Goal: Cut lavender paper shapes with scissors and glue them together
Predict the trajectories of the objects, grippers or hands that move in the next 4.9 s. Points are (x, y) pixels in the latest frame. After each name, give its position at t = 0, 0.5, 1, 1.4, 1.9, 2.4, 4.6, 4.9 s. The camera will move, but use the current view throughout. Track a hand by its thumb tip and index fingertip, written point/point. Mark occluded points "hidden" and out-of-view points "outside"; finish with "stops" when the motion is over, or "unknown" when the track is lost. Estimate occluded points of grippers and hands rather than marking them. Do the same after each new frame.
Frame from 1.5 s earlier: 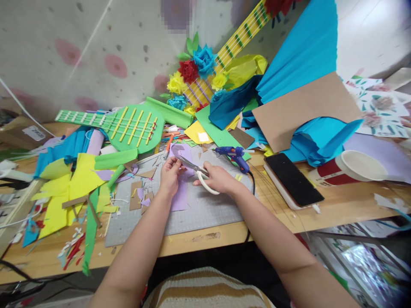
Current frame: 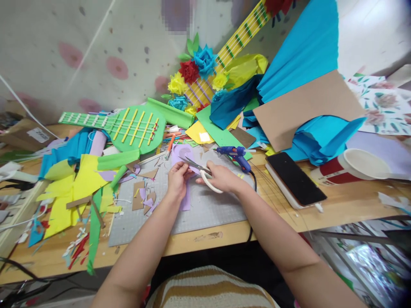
white-handled scissors: (202, 171) (200, 171) (203, 170) (202, 170) (201, 170) (202, 170) (214, 156) (206, 158)
curved lavender paper and cardboard cutout: (182, 154) (181, 154) (182, 154) (183, 153) (182, 153) (184, 154) (188, 161) (191, 167)
left hand: (190, 162)/(186, 165) (188, 161)/(185, 164) (191, 163)/(187, 165) (188, 164)/(186, 164) (189, 162)/(187, 164) (185, 160)/(181, 156) (184, 164)/(184, 152) (197, 168)/(198, 166)
right hand: (197, 182)/(205, 174) (194, 181)/(204, 174) (198, 182)/(206, 173) (196, 182)/(205, 174) (197, 181)/(205, 173) (198, 181)/(206, 175) (202, 160)/(210, 157) (198, 166)/(203, 162)

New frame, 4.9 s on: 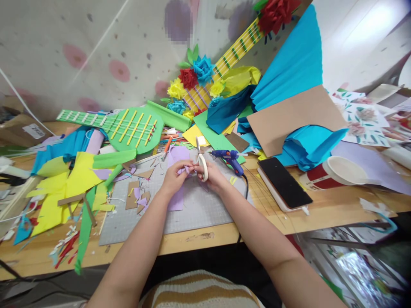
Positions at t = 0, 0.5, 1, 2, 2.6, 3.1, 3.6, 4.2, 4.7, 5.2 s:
white-handled scissors: (201, 160) (199, 163) (202, 160) (209, 160) (196, 171) stops
curved lavender paper and cardboard cutout: (186, 169) (187, 159) (188, 159) (175, 157) (170, 156) (169, 155) (168, 155) (168, 155) (171, 155) (170, 159)
left hand: (191, 169)/(192, 167) (189, 167)/(188, 165) (190, 166)/(188, 165) (181, 163)/(178, 159) (174, 161)/(172, 159) (173, 160)/(169, 160) (174, 160)/(170, 162) (173, 160)/(170, 162) (177, 159)/(172, 160) (177, 165)/(172, 164)
right hand: (192, 167)/(198, 165) (192, 171)/(200, 166) (193, 169)/(203, 164) (201, 167)/(209, 163) (195, 180)/(205, 176) (195, 179)/(204, 176) (195, 179)/(205, 177) (195, 179)/(205, 177) (193, 177)/(201, 173) (193, 180)/(202, 175)

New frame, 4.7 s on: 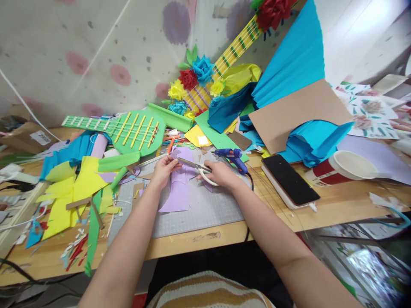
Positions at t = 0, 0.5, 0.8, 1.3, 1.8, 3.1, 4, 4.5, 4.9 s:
white-handled scissors: (199, 169) (199, 172) (200, 171) (200, 172) (200, 173) (200, 172) (205, 163) stops
curved lavender paper and cardboard cutout: (174, 156) (174, 160) (173, 160) (174, 159) (174, 159) (174, 160) (185, 168) (197, 181) (194, 182)
left hand: (180, 160)/(175, 161) (180, 165)/(175, 165) (178, 164)/(173, 165) (179, 165)/(175, 166) (179, 164)/(175, 166) (179, 165)/(176, 167) (183, 169)/(179, 169) (196, 179)/(191, 177) (191, 177)/(190, 175)
right hand: (197, 177)/(205, 173) (197, 180)/(206, 174) (197, 180)/(206, 175) (198, 181)/(208, 175) (198, 180)/(209, 177) (198, 180)/(209, 178) (200, 170)/(209, 168) (192, 177)/(201, 166) (197, 171)/(204, 164)

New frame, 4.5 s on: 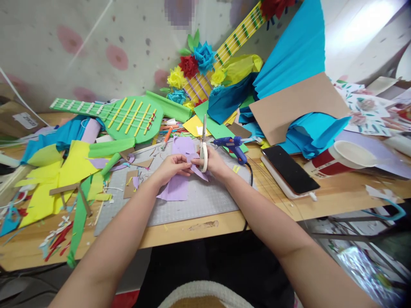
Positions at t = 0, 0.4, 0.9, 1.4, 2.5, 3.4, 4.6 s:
white-handled scissors: (204, 149) (206, 146) (205, 150) (203, 148) (196, 160) (192, 163) (194, 165)
curved lavender paper and cardboard cutout: (195, 168) (192, 169) (186, 155) (189, 148) (175, 141) (178, 145) (178, 146)
left hand: (193, 165)/(188, 164) (189, 163)/(187, 162) (190, 159)/(189, 159) (190, 159)/(188, 160) (175, 152)/(170, 147) (178, 156)/(165, 150) (176, 159)/(166, 153)
right hand: (190, 162)/(199, 153) (195, 156)/(202, 150) (194, 154)/(198, 155) (193, 161)/(199, 154) (195, 172)/(204, 165) (191, 176)/(199, 166) (190, 178)/(199, 166)

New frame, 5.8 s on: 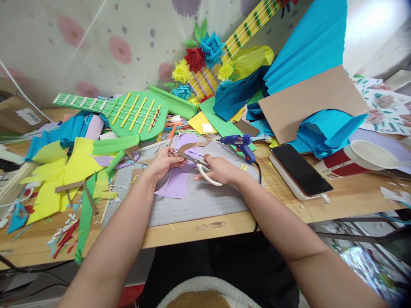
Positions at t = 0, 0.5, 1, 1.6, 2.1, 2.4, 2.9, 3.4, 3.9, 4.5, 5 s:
white-handled scissors: (198, 163) (201, 163) (199, 163) (200, 163) (203, 161) (206, 157) (207, 152) (209, 147) stops
curved lavender paper and cardboard cutout: (187, 146) (187, 146) (186, 147) (186, 146) (188, 145) (184, 142) (193, 159) (197, 152) (195, 150) (197, 156) (193, 148)
left hand: (185, 160)/(174, 152) (186, 159)/(173, 151) (184, 159)/(172, 151) (185, 160)/(174, 152) (184, 156)/(178, 148) (177, 151)/(172, 143) (189, 160)/(188, 156) (196, 155)/(184, 147) (200, 160)/(200, 150) (196, 154)/(191, 152) (187, 148)/(194, 144)
right hand: (194, 179)/(203, 166) (197, 181)/(206, 164) (195, 181)/(204, 162) (197, 182)/(204, 163) (200, 178)/(208, 164) (202, 172)/(212, 162) (196, 163)/(206, 156) (198, 159)/(205, 155) (203, 161)/(204, 157) (201, 163)/(208, 155) (204, 161)/(207, 156)

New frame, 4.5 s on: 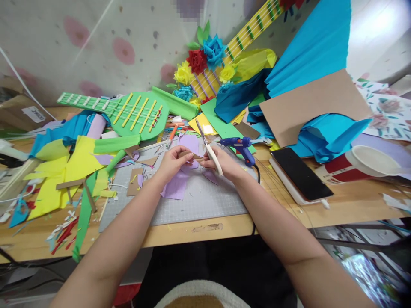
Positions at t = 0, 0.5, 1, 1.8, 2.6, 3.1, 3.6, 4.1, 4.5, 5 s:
white-handled scissors: (209, 150) (211, 149) (205, 154) (198, 160) (199, 161) stops
curved lavender paper and cardboard cutout: (196, 157) (192, 149) (175, 139) (170, 142) (171, 144) (173, 144) (172, 145) (171, 144) (171, 143) (175, 144)
left hand: (195, 155)/(191, 153) (186, 149)/(193, 146) (185, 150)/(183, 142) (182, 153)/(171, 144) (181, 156)/(174, 147) (185, 157)/(175, 146) (184, 155)/(171, 148) (183, 156)/(178, 149) (181, 156)/(177, 149) (186, 158)/(181, 151)

